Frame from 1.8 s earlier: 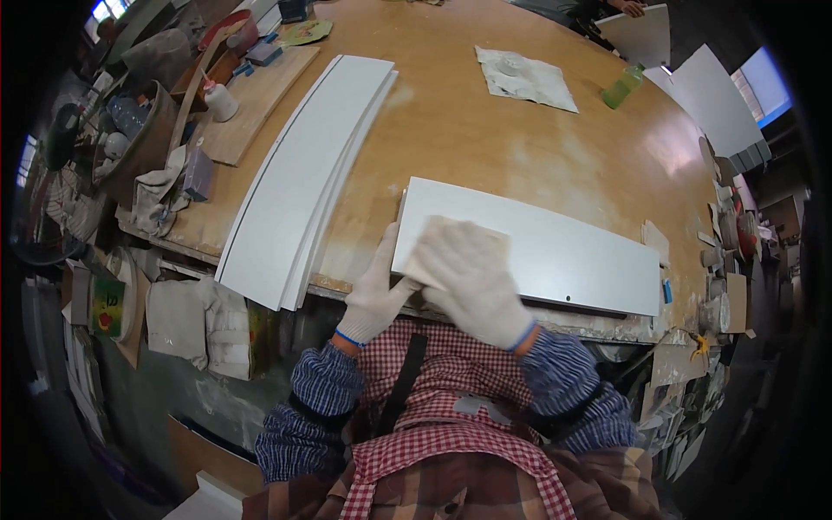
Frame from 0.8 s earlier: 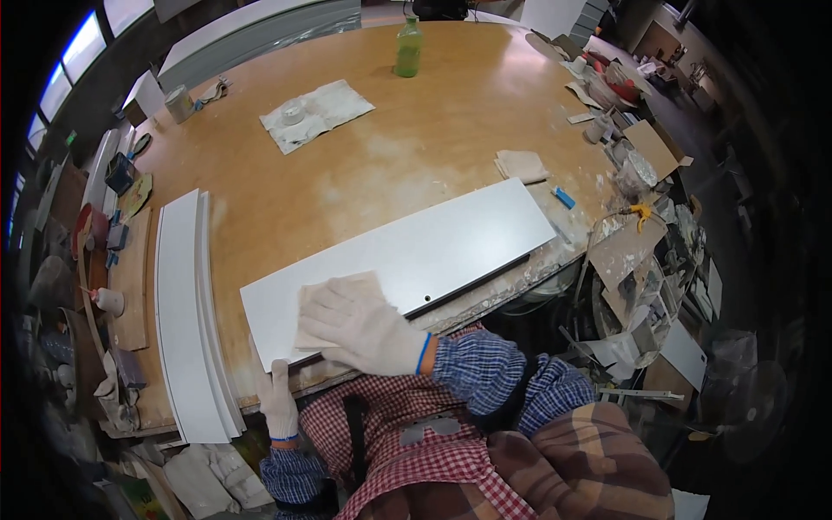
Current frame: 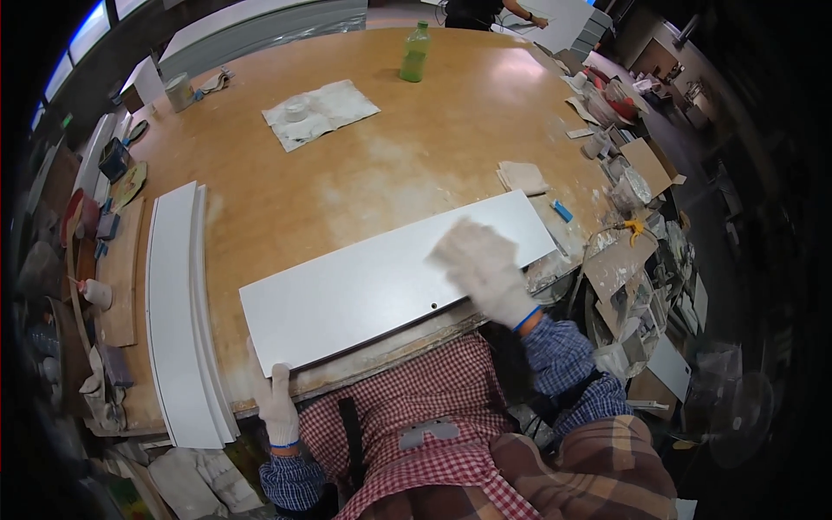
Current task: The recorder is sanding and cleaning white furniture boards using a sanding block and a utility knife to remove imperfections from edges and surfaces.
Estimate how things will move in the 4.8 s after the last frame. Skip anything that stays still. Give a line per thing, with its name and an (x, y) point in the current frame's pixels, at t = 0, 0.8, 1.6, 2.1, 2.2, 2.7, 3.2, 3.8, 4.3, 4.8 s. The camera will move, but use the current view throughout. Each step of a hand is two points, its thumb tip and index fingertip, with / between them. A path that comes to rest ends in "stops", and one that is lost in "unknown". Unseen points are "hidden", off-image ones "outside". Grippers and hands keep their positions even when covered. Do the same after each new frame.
beige sanding pad: (468, 247) (268, 353) (536, 217) (557, 209) (454, 297) (471, 207) (350, 347) (388, 312) (490, 213) (449, 217)
white grooved board: (397, 279) (402, 269) (417, 313) (416, 306) (394, 315) (397, 309) (409, 288) (405, 271) (382, 268) (376, 272)
left hand: (278, 363)/(251, 339) (317, 370)/(276, 342) (321, 415)/(287, 390) (304, 423)/(300, 391) (290, 407)/(295, 384) (277, 398)/(296, 382) (294, 389)/(314, 381) (272, 389)/(293, 383) (273, 391)/(260, 365) (265, 390)/(258, 367)
right hand: (459, 275)/(450, 246) (273, 388)/(247, 366) (538, 223)/(537, 204) (552, 267)/(555, 235) (442, 339)/(437, 300) (444, 225)/(443, 201) (350, 381)/(323, 354) (377, 339)/(362, 314) (456, 228)/(462, 210) (420, 229)/(427, 223)

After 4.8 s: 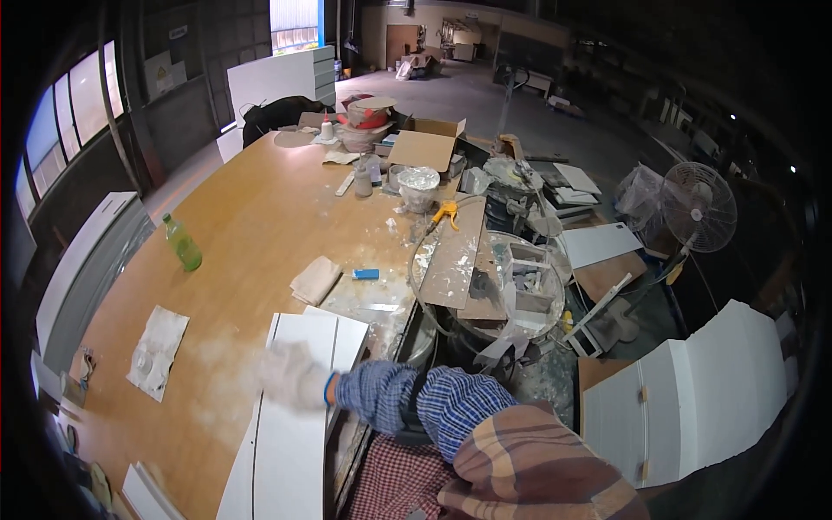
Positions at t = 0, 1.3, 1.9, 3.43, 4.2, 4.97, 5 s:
beige sanding pad: (282, 369) outside (280, 412) (281, 320) (293, 393) (245, 478) (248, 501)
white grooved board: (291, 435) (297, 456) (293, 468) (293, 459) (300, 458) (287, 435) (288, 432)
right hand: (271, 397)/(272, 387) outside (297, 432)/(274, 421) (278, 341)/(268, 327) (298, 425)/(278, 411) (243, 489)/(238, 482) (250, 519)/(247, 512)

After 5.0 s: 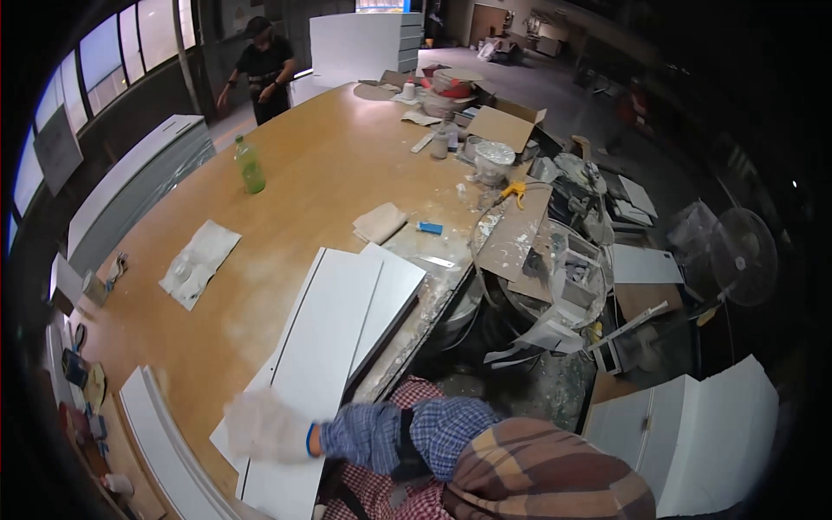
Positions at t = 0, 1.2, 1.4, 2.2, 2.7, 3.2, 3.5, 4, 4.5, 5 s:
beige sanding pad: (255, 421) (395, 245) (394, 249) (372, 271) (287, 389) (313, 351) (373, 271) (367, 278) (256, 429) (368, 273)
white grooved board: (312, 364) (212, 448) (184, 469) (175, 480) stops
white grooved board: (387, 292) (387, 292) (387, 292) (387, 292) (328, 348) (323, 355) (311, 368) (311, 370) (322, 354) (312, 375)
left hand: (266, 509)/(278, 491) outside outside (260, 510)/(253, 504) (238, 460)/(221, 451) (234, 463)/(220, 455) (234, 465)/(219, 457) (236, 464)/(220, 456) (237, 463)/(225, 453) (234, 465)/(216, 456)
right hand: (250, 440)/(249, 432) (391, 254)/(389, 233) (391, 255)/(389, 235) (366, 284)/(355, 266) (292, 417)/(267, 405) (311, 371)/(295, 354) (364, 294)/(354, 275) (364, 302)/(349, 285) (262, 454)/(247, 447) (342, 285)/(339, 270)

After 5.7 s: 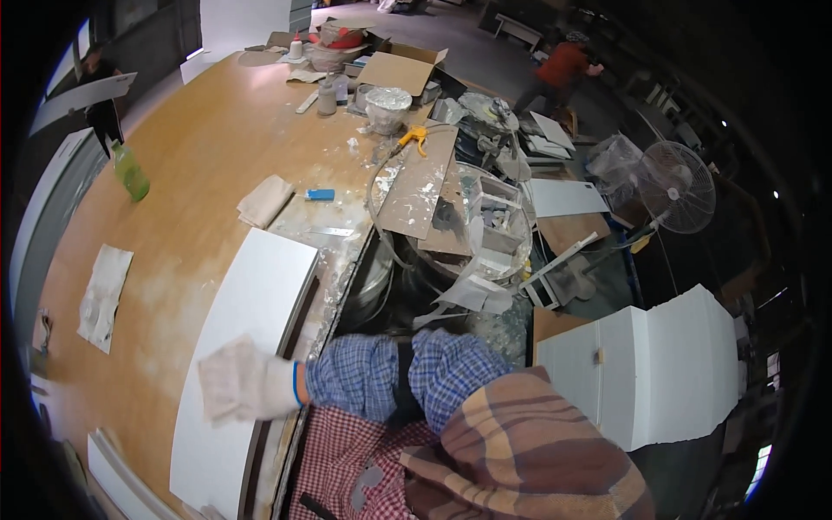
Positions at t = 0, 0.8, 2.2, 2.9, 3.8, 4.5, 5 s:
beige sanding pad: (231, 380) (200, 499) (222, 503) (178, 401) (238, 322) (259, 215) (245, 369)
white grooved board: (241, 344) (233, 383) (213, 415) (213, 418) (228, 405) (243, 397) (248, 425)
left hand: (208, 507)/(190, 503) (270, 499)/(233, 499) (247, 494)/(207, 495) (255, 491)/(210, 493) (271, 506)/(223, 510) (277, 513)/(249, 496) (289, 507)/(268, 499)
right hand: (232, 400)/(229, 386) outside (261, 514)/(228, 518) (195, 418)/(174, 411) (248, 351)/(225, 343) (255, 247)/(242, 231) (269, 386)/(242, 384)

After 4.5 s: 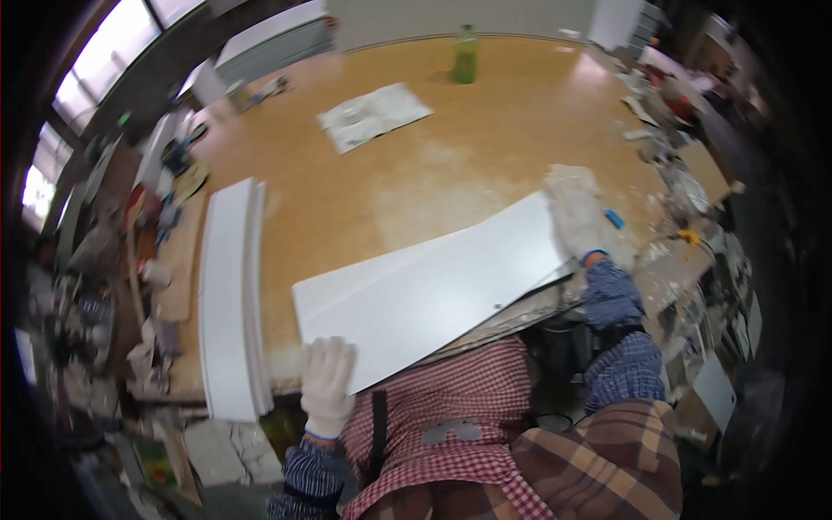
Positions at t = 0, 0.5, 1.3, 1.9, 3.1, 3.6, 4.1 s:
beige sanding pad: (569, 188) (474, 275) (380, 381) (497, 238) (555, 215) (546, 221) (308, 334)
white grooved board: (442, 289) (445, 311) (444, 292) (435, 312) (430, 286) (427, 310) (431, 299)
left hand: (350, 378)/(352, 348) (373, 386)/(370, 366) (319, 377)/(338, 364) (344, 399)/(361, 390) (319, 368)/(344, 371) (336, 361)/(360, 359) (351, 355)/(348, 333)
right hand: (547, 206)/(546, 186) (476, 303)/(458, 281) (368, 402)/(353, 387) (468, 258)/(465, 243) (530, 235)/(531, 212) (521, 231)/(517, 207) (323, 371)/(295, 344)

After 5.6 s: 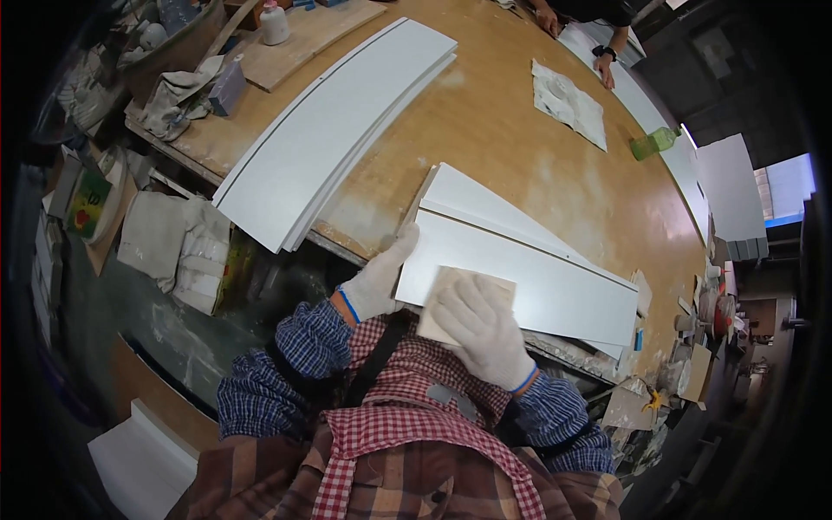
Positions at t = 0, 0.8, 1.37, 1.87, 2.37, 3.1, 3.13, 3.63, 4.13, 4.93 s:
beige sanding pad: (465, 305) (508, 322) (469, 315) (492, 246) (483, 309) (513, 312) (493, 314) (522, 325) (481, 314) (509, 319)
white grooved board: (526, 279) (534, 280) (536, 281) (541, 288) (530, 286) (531, 279) (531, 279) (526, 280) stops
left hand: (408, 221)/(439, 235) (438, 246)/(444, 269) (437, 251)/(442, 269) (424, 240)/(443, 261) (425, 230)/(440, 251) (442, 262)/(438, 273) (442, 262)/(439, 273) (452, 264)/(439, 281) (446, 272)/(453, 265) (452, 272)/(455, 281)
right hand: (451, 348)/(443, 306) (494, 352)/(479, 322) (467, 353)/(448, 318) (466, 280)/(476, 237) (454, 341)/(455, 299) (498, 341)/(499, 312) (470, 344)/(465, 314) (501, 347)/(501, 322) (475, 346)/(454, 314) (500, 345)/(483, 318)

